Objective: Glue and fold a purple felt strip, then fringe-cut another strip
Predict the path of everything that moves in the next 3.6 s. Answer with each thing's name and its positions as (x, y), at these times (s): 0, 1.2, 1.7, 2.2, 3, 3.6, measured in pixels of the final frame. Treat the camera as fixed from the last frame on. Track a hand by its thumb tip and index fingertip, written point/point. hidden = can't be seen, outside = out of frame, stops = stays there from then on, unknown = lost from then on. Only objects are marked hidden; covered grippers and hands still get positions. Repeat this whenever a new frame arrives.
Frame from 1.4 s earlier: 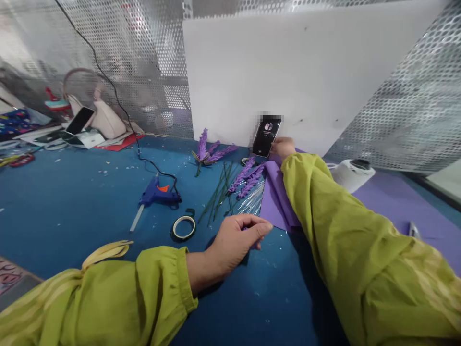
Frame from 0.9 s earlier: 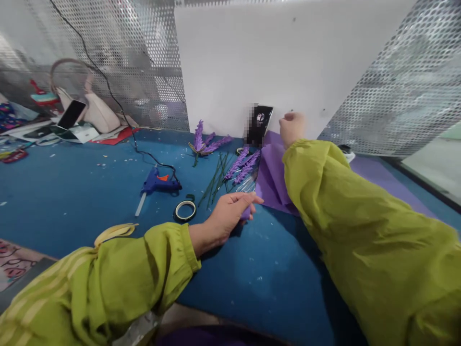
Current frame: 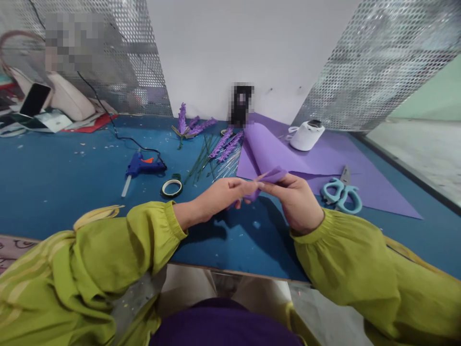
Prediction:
long purple felt strip: (265, 180) (263, 177) (263, 177) (260, 186) (256, 183) (253, 181)
left hand: (261, 184)/(257, 197) (251, 190)/(245, 207) (254, 191)/(251, 205) (254, 199)/(259, 199) (253, 188)/(246, 202) (250, 187)/(249, 195)
right hand: (254, 183)/(258, 181) (274, 168)/(277, 170) (276, 167)/(278, 170) (271, 170)/(275, 173) (252, 189)/(256, 185) (260, 180)/(257, 181)

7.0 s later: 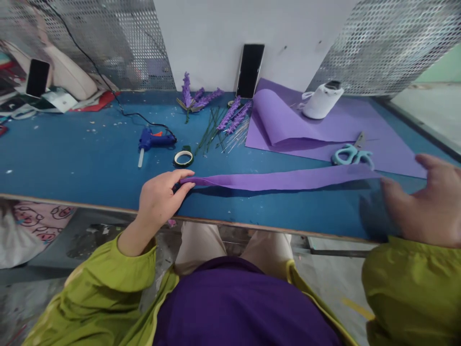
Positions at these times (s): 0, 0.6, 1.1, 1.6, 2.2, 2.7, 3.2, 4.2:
long purple felt strip: (281, 180) (291, 177) stops
blue hot glue gun: (152, 139) (152, 139) (152, 139) (155, 140) (161, 133) (168, 124) (191, 130) (226, 140)
left hand: (192, 182)/(193, 174) (209, 185)/(205, 176) (144, 133)/(134, 148) (154, 132)/(143, 144) unknown
right hand: (379, 179)/(408, 152) (231, 183)/(224, 182) (231, 178)/(226, 174) (228, 183)/(225, 177) (226, 186)/(224, 178) (225, 156)/(224, 136) (203, 145)/(199, 122) (221, 154)/(222, 153)

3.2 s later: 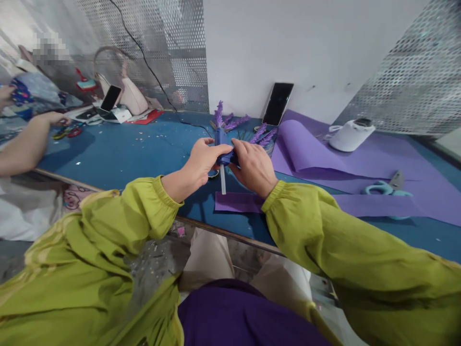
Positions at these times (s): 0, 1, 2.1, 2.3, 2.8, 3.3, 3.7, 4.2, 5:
long purple felt strip: (339, 204) (339, 204) (339, 204) (339, 204) (339, 204) (339, 204) (339, 204) (309, 214) (301, 212)
blue hot glue gun: (223, 149) (254, 162) (248, 179) (249, 178) (247, 177) (251, 174) (256, 167) (287, 171) (288, 177)
left hand: (234, 149)/(223, 144) (232, 223)/(226, 205) (230, 221)/(224, 203) (230, 220)/(223, 202) (229, 219)/(222, 202) (233, 216)/(232, 206) (263, 210)/(265, 205) (298, 223)/(294, 222) (290, 220)/(293, 216)
right hand: (231, 163)/(231, 143) (249, 174)/(249, 172) (243, 190)/(249, 187) (243, 188)/(249, 187) (243, 189)/(249, 187) (245, 184)/(250, 184) (251, 178)/(253, 178) (284, 183)/(284, 186) (282, 190)/(278, 186)

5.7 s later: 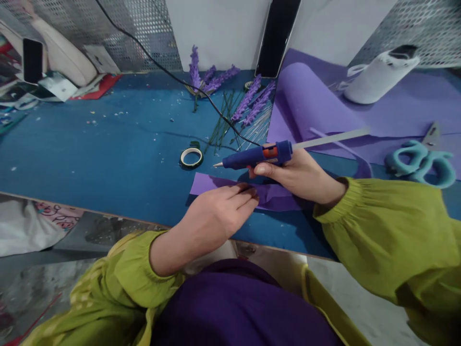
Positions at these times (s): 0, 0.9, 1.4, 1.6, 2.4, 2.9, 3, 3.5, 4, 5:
long purple felt strip: (270, 196) (242, 197) stops
blue hot glue gun: (259, 156) (243, 163) (240, 164) (236, 164) (235, 165) (236, 167) (237, 167) (246, 168) (256, 170) (245, 169)
left hand: (250, 209)/(258, 200) (211, 225)/(204, 197) (214, 228)/(200, 193) (214, 227)/(201, 192) (214, 228)/(201, 194) (214, 228)/(201, 194) (214, 229)/(201, 194) (213, 227)/(200, 193) stops
right hand: (248, 170)/(252, 171) (230, 175)/(243, 178) (220, 179)/(239, 174) (216, 178)/(235, 174) (215, 180)/(236, 178) (216, 181)/(234, 178) (217, 181)/(235, 178) (227, 181)/(245, 177) (237, 184)/(251, 179) (224, 182)/(243, 177)

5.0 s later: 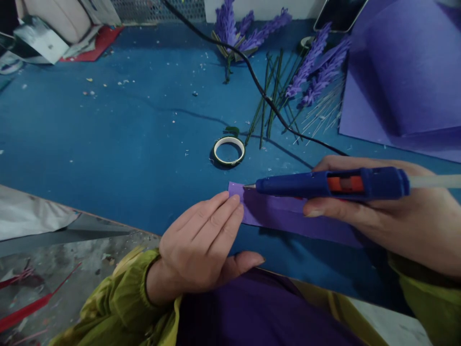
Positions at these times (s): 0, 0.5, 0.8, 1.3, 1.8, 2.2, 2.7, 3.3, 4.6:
long purple felt strip: (303, 220) (303, 220) (303, 220) (303, 220) (303, 220) (303, 220) (303, 220) (310, 212) (298, 223)
blue hot glue gun: (331, 184) (309, 180) (306, 178) (339, 182) (319, 162) (308, 151) (310, 148) (318, 148) (318, 148)
left hand: (267, 259)/(244, 204) (266, 259)/(243, 207) (266, 259)/(243, 208) (266, 258)/(243, 206) (260, 249)/(244, 209) (239, 229)/(244, 212) (237, 226)/(243, 214) (240, 217)/(241, 217) (233, 214)/(248, 208)
right hand: (303, 208)/(313, 191) (279, 201)/(306, 191) (277, 201)/(304, 193) (307, 207)/(318, 190) unknown

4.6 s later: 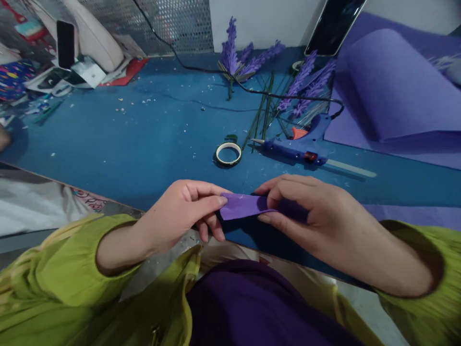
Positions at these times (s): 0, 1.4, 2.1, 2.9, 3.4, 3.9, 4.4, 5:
long purple felt strip: (281, 208) (253, 209) (253, 211) (282, 214) (284, 217) (286, 214) (333, 218) (316, 227)
left hand: (230, 200)/(242, 198) (246, 215)/(247, 208) (243, 215)/(248, 213) (249, 218)/(248, 218) (241, 222)/(237, 219) (238, 217)/(236, 218) (235, 208)/(235, 210) (213, 196)/(217, 197)
right hand: (264, 211)/(271, 215) (260, 210)/(271, 220) (256, 208)/(260, 207) (257, 214)/(264, 210) (259, 214)/(267, 213) (263, 219)/(263, 203) (408, 238)/(380, 214) (412, 266)/(400, 237)

